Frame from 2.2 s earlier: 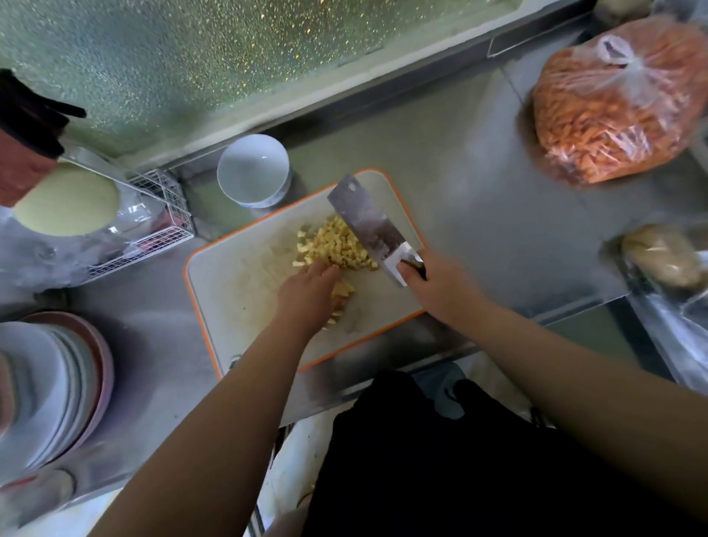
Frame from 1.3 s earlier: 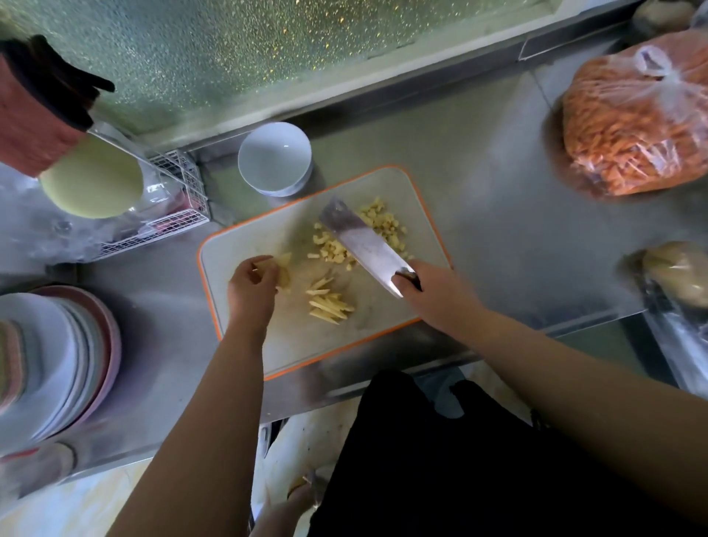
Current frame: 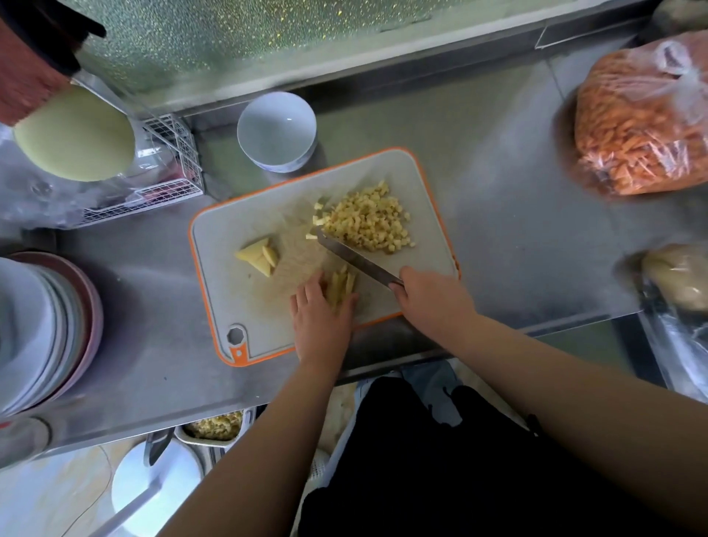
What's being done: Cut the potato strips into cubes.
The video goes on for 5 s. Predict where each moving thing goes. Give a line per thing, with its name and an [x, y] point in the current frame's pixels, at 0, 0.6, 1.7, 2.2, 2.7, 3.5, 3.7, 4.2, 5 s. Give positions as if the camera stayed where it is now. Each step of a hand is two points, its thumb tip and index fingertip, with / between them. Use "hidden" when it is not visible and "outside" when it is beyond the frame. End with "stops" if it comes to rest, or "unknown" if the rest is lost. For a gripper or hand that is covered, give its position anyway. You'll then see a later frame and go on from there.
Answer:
cleaver with black handle: [356, 259] [345, 262] [333, 276] [332, 275] [340, 259] [328, 265] [325, 267] [316, 280] [317, 288]
left hand: [351, 293]/[322, 275] [350, 300]/[340, 290] [345, 296]/[338, 295] [340, 297]/[335, 298] [340, 297]/[337, 298] [335, 297]/[331, 299] [331, 300]/[326, 301] [333, 302]/[329, 302] [328, 309]/[328, 306]
right hand: [390, 278]/[406, 284] [384, 280]/[397, 281] [372, 303]/[386, 298] [372, 294]/[382, 294] [369, 284]/[383, 287] [359, 290]/[375, 293] [357, 289]/[372, 291] [353, 299]/[363, 298] [354, 306]/[364, 304]

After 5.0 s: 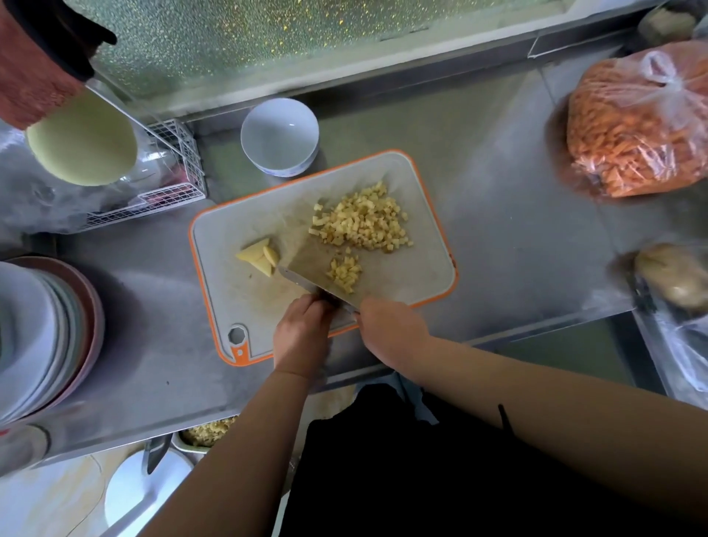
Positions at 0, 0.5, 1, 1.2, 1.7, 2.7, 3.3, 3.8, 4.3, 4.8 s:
cleaver with black handle: [321, 289] [342, 261] [330, 301] [356, 251] [353, 257] [420, 264] [428, 284] [420, 255] [366, 261] [354, 268]
bunch of potato strips: hidden [328, 295] hidden hidden hidden hidden [352, 284] stops
left hand: [331, 310]/[331, 307] [312, 297]/[316, 275] [273, 315]/[269, 290] [273, 307]/[271, 285] [380, 292]/[402, 245] [353, 292]/[374, 229] [329, 305]/[341, 254] [346, 288]/[345, 267] [356, 285]/[338, 286] [353, 281]/[347, 285]
right hand: [358, 307]/[367, 305] [375, 282]/[386, 291] [375, 295]/[382, 291] [390, 261]/[400, 259] [410, 269]/[414, 251] [465, 290]/[472, 273] [489, 299]/[494, 286] [472, 284]/[485, 267] [405, 271]/[410, 273] [391, 280]/[395, 280]

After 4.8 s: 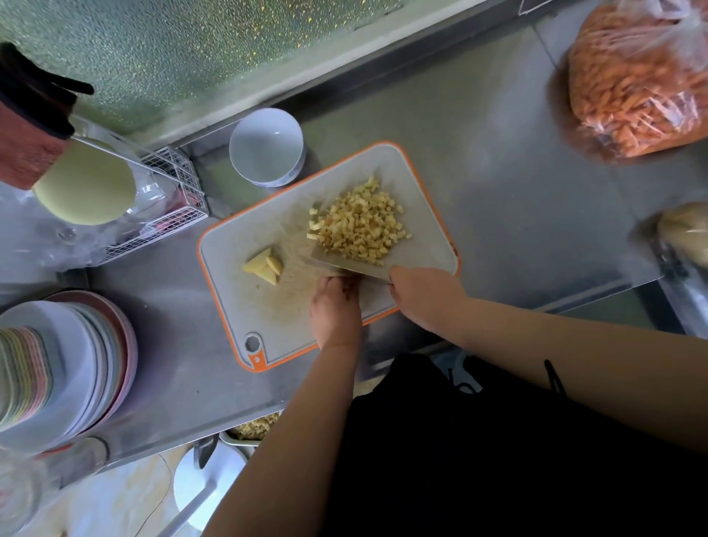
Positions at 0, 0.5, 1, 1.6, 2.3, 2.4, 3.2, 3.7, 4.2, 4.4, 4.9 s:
cleaver with black handle: [352, 270] [344, 277] [345, 264] [350, 261] [329, 288] [327, 282] [330, 288] [334, 270] [338, 262] [331, 258] [387, 239]
left hand: [354, 281]/[350, 285] [350, 289]/[345, 291] [349, 296]/[348, 297] [348, 297]/[346, 300] [344, 301]/[342, 305] [347, 303]/[342, 305] [342, 304]/[340, 311] [299, 312]/[302, 289] [298, 296]/[271, 254] [353, 294]/[368, 244] [310, 264]/[317, 212]
right hand: [390, 277]/[395, 276] [386, 280]/[395, 280] [383, 276]/[396, 279] [386, 276]/[399, 283] [372, 292]/[376, 292] [370, 290]/[377, 289] [370, 294]/[380, 292] [376, 281]/[390, 285] [388, 274]/[401, 254] [399, 279]/[400, 260] [451, 279]/[459, 259]

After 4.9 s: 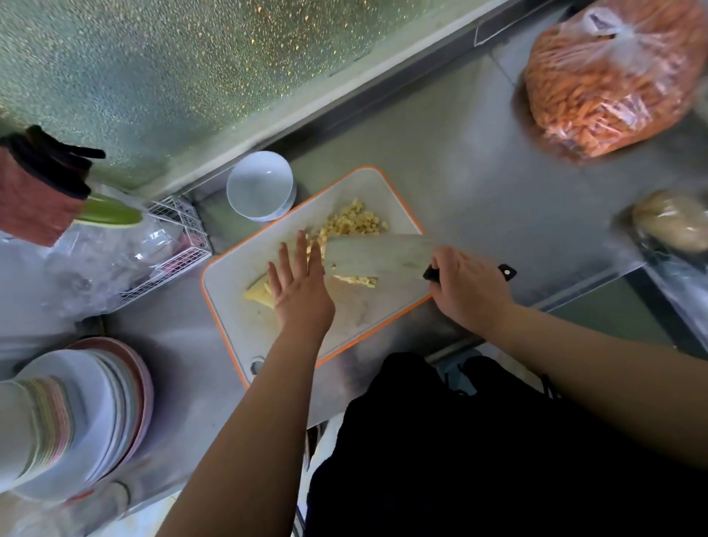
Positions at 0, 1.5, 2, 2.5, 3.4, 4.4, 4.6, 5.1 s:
cleaver with black handle: [378, 256] [333, 275] [338, 280] [348, 280] [349, 282] [345, 284] [346, 281] [350, 280]
stack of flat potato slices: [259, 291] [326, 318] [326, 315] [327, 321] [323, 317] [325, 315] [324, 311] [321, 317]
left hand: [309, 288]/[311, 239] [341, 328]/[319, 304] [332, 322]/[316, 307] [327, 332]/[321, 319] [302, 313]/[304, 308] [326, 323]/[315, 310] [328, 323]/[310, 309] [336, 298]/[334, 294]
right hand: [442, 287]/[446, 267] [381, 291]/[384, 273] [384, 294]/[387, 277] [394, 297]/[398, 280] [394, 298]/[400, 281] [392, 301]/[396, 283] [392, 300]/[397, 281] [396, 300]/[402, 282]

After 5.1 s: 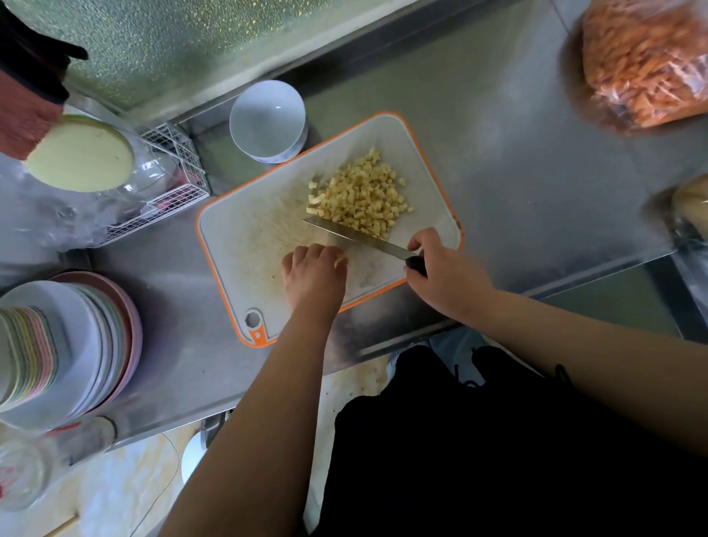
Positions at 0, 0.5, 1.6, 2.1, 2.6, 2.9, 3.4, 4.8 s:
cleaver with black handle: [360, 237] [357, 235] [354, 243] [359, 250] [354, 252] [355, 254] [353, 255] [347, 241]
stack of flat potato slices: [324, 274] [320, 280] [329, 273] [333, 271] [348, 269] [348, 270] [351, 268] [354, 268]
left hand: [341, 256]/[339, 251] [310, 269]/[319, 265] [329, 276]/[318, 267] [344, 272]/[343, 285] [337, 259]/[342, 274] [350, 278]/[330, 272] [353, 274]/[339, 267] [343, 274]/[344, 266]
right hand: [407, 263]/[415, 245] [407, 262]/[414, 242] [403, 267]/[409, 247] [397, 268]/[400, 258] [401, 257]/[412, 262] [402, 261]/[411, 267] [401, 259]/[411, 264] [383, 256]/[394, 255]

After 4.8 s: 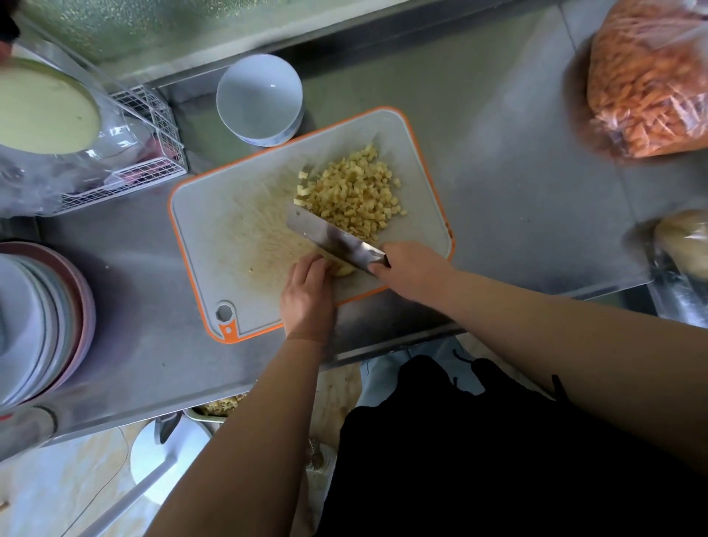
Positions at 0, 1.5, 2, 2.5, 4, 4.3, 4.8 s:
cleaver with black handle: [335, 239] [318, 256] [316, 250] [315, 257] [342, 262] [332, 270] [333, 270]
left hand: [327, 274]/[329, 265] [323, 281]/[326, 270] [322, 273]/[323, 273] [323, 276]/[323, 275] [337, 233]/[330, 242] [339, 270]/[333, 272] [344, 232]/[338, 253]
right hand: [372, 260]/[383, 259] [366, 273]/[369, 272] [358, 268]/[372, 272] [356, 274]/[365, 274] [381, 295]/[384, 282] [394, 316]/[386, 292] [383, 275]/[376, 259]

